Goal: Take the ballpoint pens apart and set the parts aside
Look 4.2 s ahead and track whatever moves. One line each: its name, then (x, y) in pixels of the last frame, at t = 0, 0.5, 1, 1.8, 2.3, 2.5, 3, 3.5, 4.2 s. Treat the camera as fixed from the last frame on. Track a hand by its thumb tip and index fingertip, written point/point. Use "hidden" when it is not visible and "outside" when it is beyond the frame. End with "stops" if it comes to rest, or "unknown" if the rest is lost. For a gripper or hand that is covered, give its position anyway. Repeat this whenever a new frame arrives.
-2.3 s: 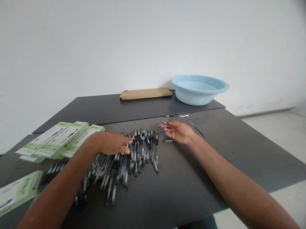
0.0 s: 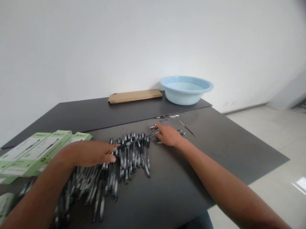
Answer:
right hand: (157, 133)/(156, 129) (164, 129)/(159, 128) (152, 128)/(152, 129) (162, 120)/(162, 121) (162, 121)/(160, 118) (162, 122)/(159, 118) (162, 123)/(162, 120) (161, 123)/(159, 121) (166, 122)/(165, 123)

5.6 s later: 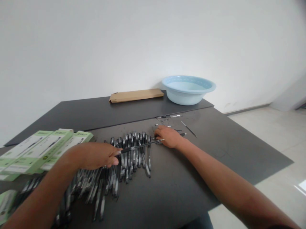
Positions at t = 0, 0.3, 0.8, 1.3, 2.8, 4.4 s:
small silver pen tip cone: hidden hidden hidden (165, 130) (169, 119) (170, 116)
right hand: (157, 138)/(156, 137) (166, 125)/(165, 123) (171, 125)/(170, 124) (166, 131)/(165, 131) (168, 119)/(169, 121) (171, 117)/(172, 115)

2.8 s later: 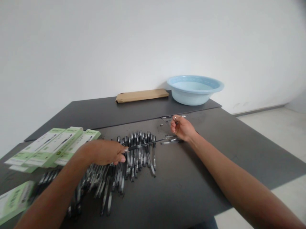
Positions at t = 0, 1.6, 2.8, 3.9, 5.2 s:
small silver pen tip cone: (175, 119) (176, 115) (162, 129) (158, 134) (151, 140)
left hand: (123, 159)/(116, 164) (124, 157)/(117, 163) (125, 154)/(125, 154) (125, 155)/(120, 161) (127, 158)/(120, 164)
right hand: (174, 119)/(175, 121) (176, 117)/(177, 115) (164, 132)/(163, 130) (159, 137)/(159, 134) (152, 143)/(151, 141)

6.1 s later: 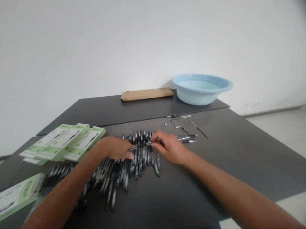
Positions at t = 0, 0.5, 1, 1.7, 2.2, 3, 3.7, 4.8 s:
small silver pen tip cone: (151, 143) (151, 144) (150, 144) (150, 144) (149, 147) (150, 146) (149, 148) (150, 149)
right hand: (154, 145)/(152, 143) (152, 146)/(152, 144) (152, 147)/(152, 145) (149, 152)/(150, 143) (150, 150)/(151, 146) (152, 151)/(152, 145) (150, 152)/(151, 148) (150, 152)/(155, 152)

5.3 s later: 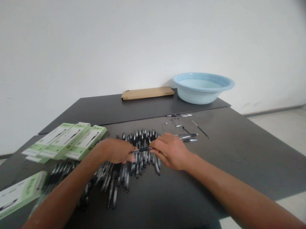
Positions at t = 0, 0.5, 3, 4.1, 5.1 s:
right hand: (151, 153)/(152, 150) (150, 153)/(157, 152) (151, 152)/(154, 153) (160, 143)/(156, 139) (155, 149)/(151, 144)

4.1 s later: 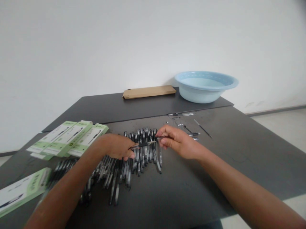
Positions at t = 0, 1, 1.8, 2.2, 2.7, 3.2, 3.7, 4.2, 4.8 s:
clear ballpoint pen with black grip: (142, 145) (145, 147) (143, 149) (144, 154) (143, 147) (135, 137) hidden hidden hidden
clear pen cap with black clip: (162, 137) (158, 142) (155, 146) (154, 144) (153, 142) hidden hidden hidden hidden
left hand: (134, 157)/(131, 160) (136, 159)/(138, 156) (135, 160)/(140, 153) (139, 163)/(139, 159) (132, 162)/(137, 140) (126, 162)/(134, 139) (123, 165)/(132, 147) (129, 163)/(136, 144) (134, 164)/(139, 148)
right hand: (162, 141)/(158, 138) (156, 147)/(152, 142) (154, 152)/(152, 150) (147, 158)/(146, 154) (155, 142)/(155, 143) (136, 140)/(134, 139) (131, 143)/(127, 140) (182, 116)/(180, 114) (185, 117)/(184, 115)

